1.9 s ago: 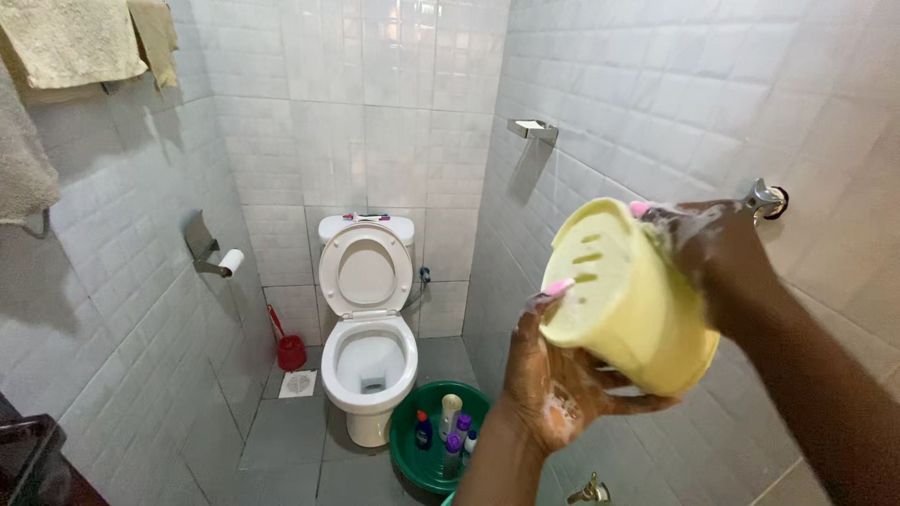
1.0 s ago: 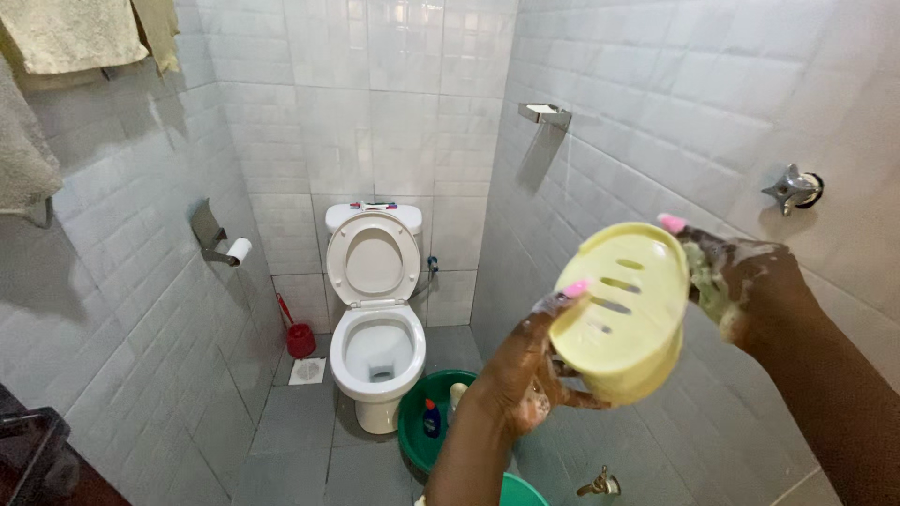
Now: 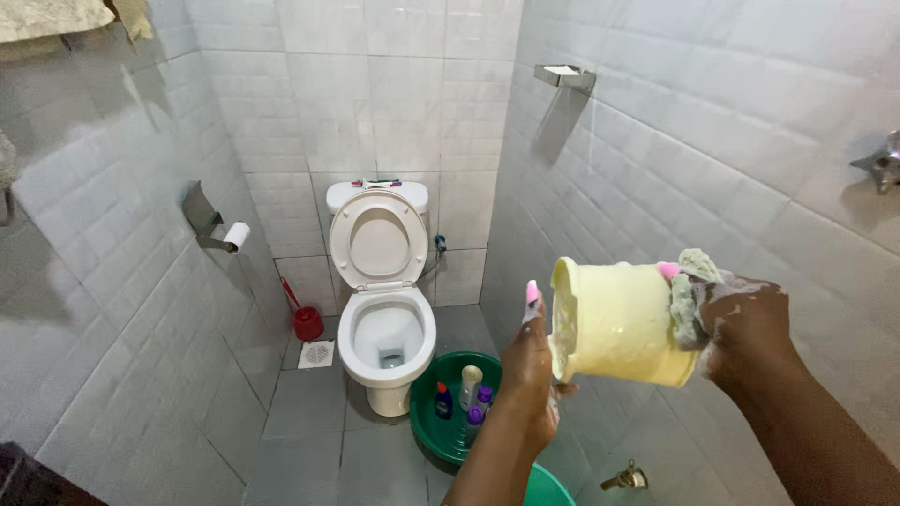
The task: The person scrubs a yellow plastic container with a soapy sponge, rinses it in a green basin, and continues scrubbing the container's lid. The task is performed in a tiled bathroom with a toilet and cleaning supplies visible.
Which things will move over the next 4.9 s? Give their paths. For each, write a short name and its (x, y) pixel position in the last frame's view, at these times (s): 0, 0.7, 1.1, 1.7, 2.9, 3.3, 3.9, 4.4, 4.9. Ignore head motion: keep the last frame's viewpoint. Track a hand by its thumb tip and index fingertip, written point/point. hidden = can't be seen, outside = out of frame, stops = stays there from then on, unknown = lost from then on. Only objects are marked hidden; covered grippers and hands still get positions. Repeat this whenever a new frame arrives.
yellow plastic container: (623, 322) (594, 353) (571, 405) (539, 469) outside outside outside outside outside
soapy pale green sponge cloth: (689, 299) (653, 331) (619, 386) (580, 448) (521, 488) outside outside outside outside
left hand: (532, 303)/(555, 321) (552, 333)/(566, 342) (543, 395)/(540, 394) (535, 470)/(537, 464) (496, 489)/(494, 474) (492, 488)/(493, 484) (501, 487)/(504, 486) outside/(516, 505) outside/(517, 503)
right hand: (699, 288)/(688, 283) (659, 336)/(650, 319) (617, 391)/(608, 371) (582, 457)/(569, 431) (521, 498)/(516, 471) outside/(494, 504) outside outside outside

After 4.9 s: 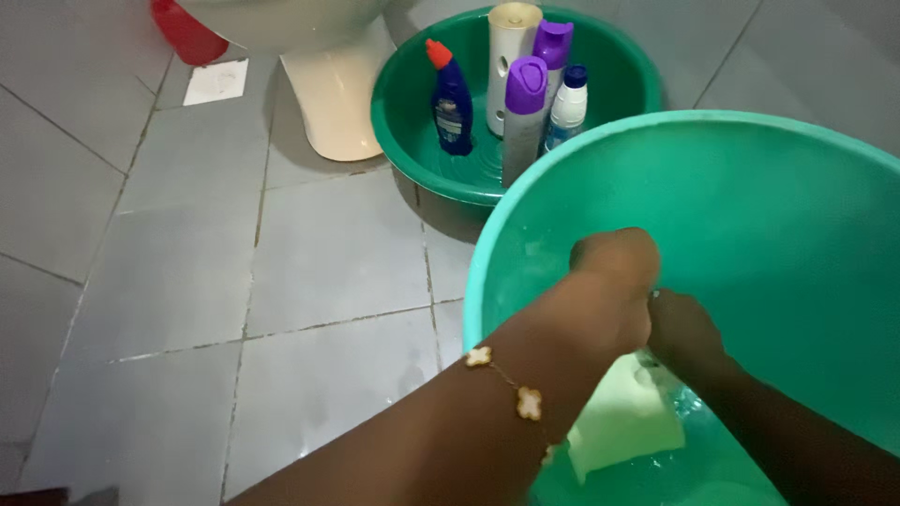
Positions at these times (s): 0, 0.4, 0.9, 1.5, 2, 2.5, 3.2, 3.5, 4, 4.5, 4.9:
yellow oval lid with holes: (659, 337) (673, 311) (690, 280) hidden hidden hidden hidden hidden hidden hidden hidden
soapy pale green sponge cloth: (652, 368) (663, 378) (665, 344) hidden hidden hidden hidden hidden hidden hidden hidden
left hand: (624, 314)/(620, 301) (652, 283)/(648, 275) (644, 306)/(647, 301) unknown
right hand: (651, 323)/(660, 325) (650, 326)/(658, 331) (685, 282)/(691, 290) unknown

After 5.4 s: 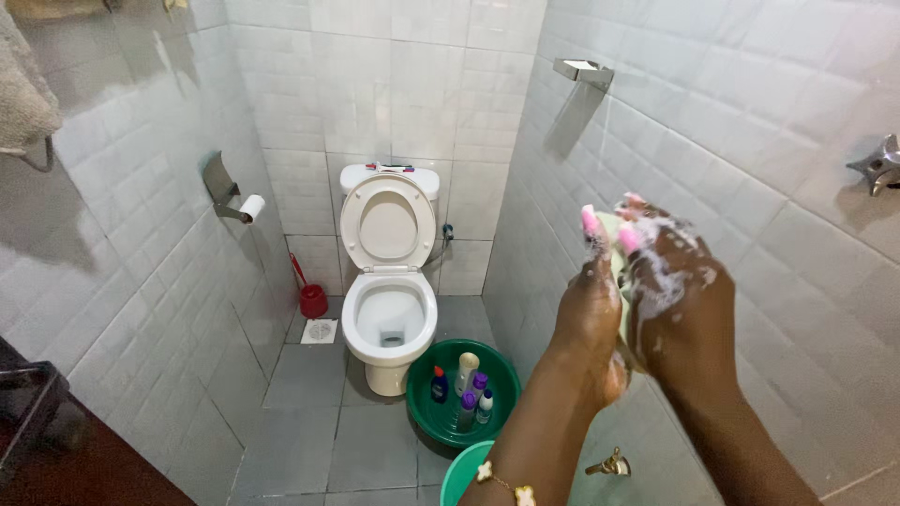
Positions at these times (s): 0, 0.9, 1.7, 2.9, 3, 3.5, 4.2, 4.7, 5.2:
yellow oval lid with holes: (616, 267) (647, 291) (644, 285) (639, 274) (636, 275) (622, 264) (618, 262) (596, 282) (594, 285)
soapy pale green sponge cloth: (619, 246) (651, 313) (652, 295) (667, 221) (646, 218) (656, 228) (632, 304) (652, 289) (642, 310)
left hand: (588, 232)/(641, 246) (645, 229)/(681, 255) (634, 230)/(678, 251) (646, 261)/(663, 244) (646, 252)/(665, 253) (618, 227)/(640, 222) (601, 207)/(616, 217) (578, 212)/(587, 241) (584, 227)/(562, 247)
right hand: (635, 255)/(621, 221) (686, 247)/(688, 222) (680, 243)/(670, 204) (688, 245)/(682, 211) (670, 242)/(664, 204) (677, 247)/(670, 210) (649, 301)/(642, 270) (685, 282)/(667, 260) (652, 294)/(644, 270)

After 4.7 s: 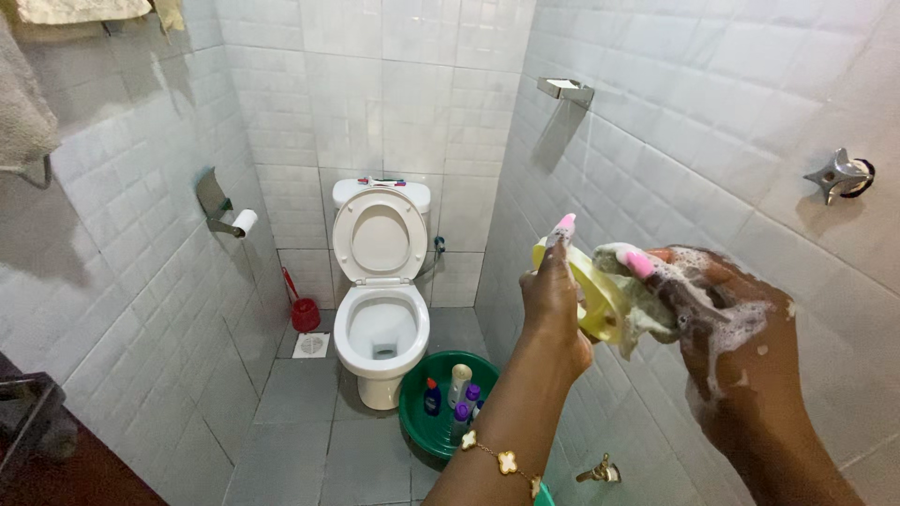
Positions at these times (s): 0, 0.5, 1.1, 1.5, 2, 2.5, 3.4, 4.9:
yellow oval lid with holes: (584, 290) (582, 293) (603, 302) (593, 280) (609, 296) (618, 303) (624, 291) (596, 274)
soapy pale green sponge cloth: (636, 295) (627, 316) (633, 311) (676, 339) (647, 306) (660, 293) (673, 294) (673, 315)
left hand: (564, 222)/(575, 250) (571, 236)/(551, 256) (581, 234)/(569, 249) (574, 216)/(582, 249) (605, 232)/(596, 246) (582, 239)/(593, 268) (574, 228)/(591, 251) (527, 216)/(558, 245)
right hand: (666, 288)/(649, 267) (636, 300)/(627, 277) (631, 278)/(635, 262) (646, 312)/(648, 287) (659, 279)/(648, 253) (658, 280)/(650, 252) (671, 276)/(659, 262) (674, 300)/(651, 268)

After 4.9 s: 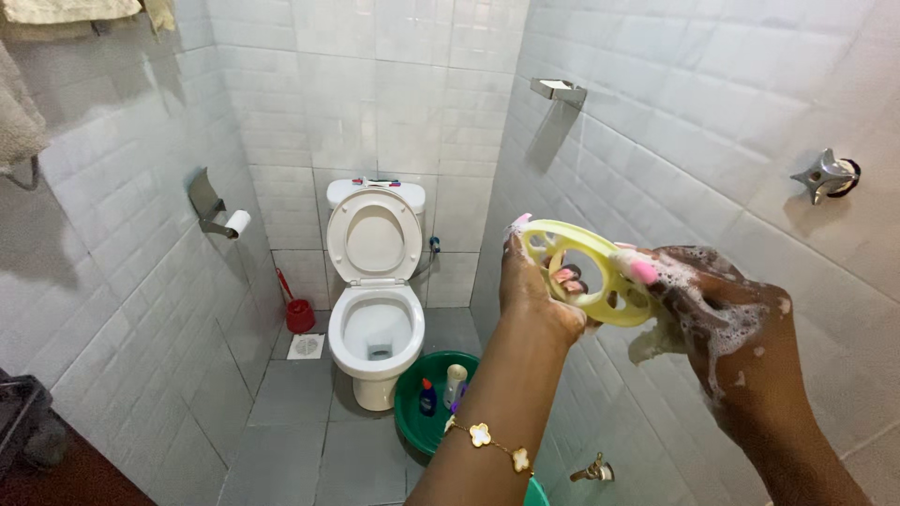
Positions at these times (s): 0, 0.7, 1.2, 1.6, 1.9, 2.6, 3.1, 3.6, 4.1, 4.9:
yellow oval lid with holes: (585, 273) (612, 291) (628, 320) (649, 321) (650, 331) (633, 316) (617, 296) (623, 307) (608, 291) (593, 291)
soapy pale green sponge cloth: (658, 312) (685, 295) (690, 268) (709, 255) (671, 284) (673, 272) (687, 294) (671, 269) (645, 280) (637, 274)
left hand: (517, 216)/(548, 245) (556, 245)/(585, 272) (605, 264)/(610, 300) (646, 294)/(636, 311) (657, 308)/(643, 306) (640, 288)/(621, 290) (612, 249)/(609, 279) (614, 251)/(610, 285) (552, 239)/(585, 261) (552, 233)/(574, 266)
right hand: (660, 297)/(637, 266) (664, 279)/(646, 262) (681, 265)/(660, 248) (715, 236)/(689, 223) (674, 278)/(653, 259) (677, 248)/(648, 241) (686, 273)/(665, 239) (667, 253)/(645, 231) (658, 281)/(639, 254) (623, 275)/(611, 242)

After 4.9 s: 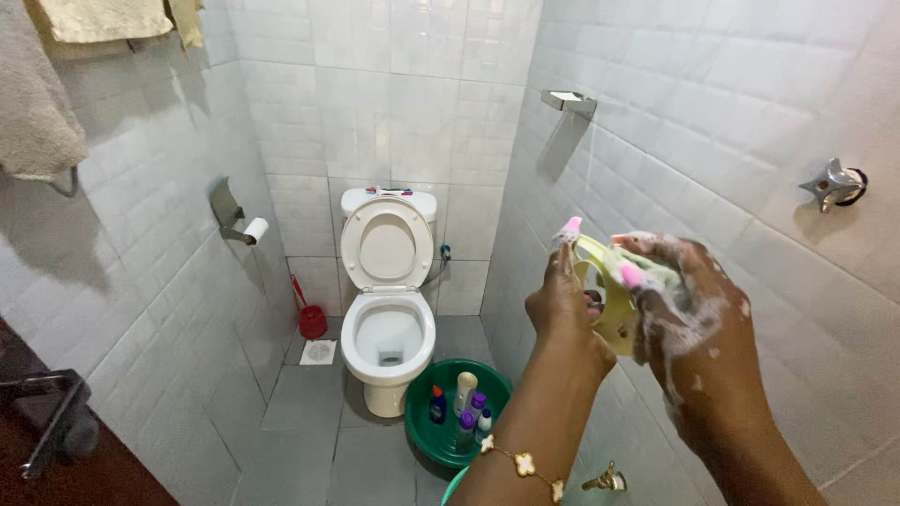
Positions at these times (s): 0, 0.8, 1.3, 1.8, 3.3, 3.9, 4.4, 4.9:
yellow oval lid with holes: (606, 295) (610, 278) (627, 304) (623, 309) (595, 289) (600, 279) (599, 268) (597, 256)
soapy pale green sponge cloth: (650, 278) (686, 295) (655, 260) (634, 255) (637, 289) (625, 310) (623, 267) (610, 295)
left hand: (566, 239)/(588, 271) (561, 251)/(583, 251) (572, 233)/(624, 234) (575, 249)/(629, 248) (546, 240)/(614, 246) (587, 241)/(625, 255) (638, 264)/(608, 236) (570, 236)/(630, 240)
right hand: (636, 279)/(624, 247) (708, 303)/(707, 261) (680, 260)/(669, 238) (641, 265)/(630, 246) (655, 293)/(635, 261) (625, 320)/(619, 287) (647, 279)/(636, 276) (634, 315)/(628, 268)

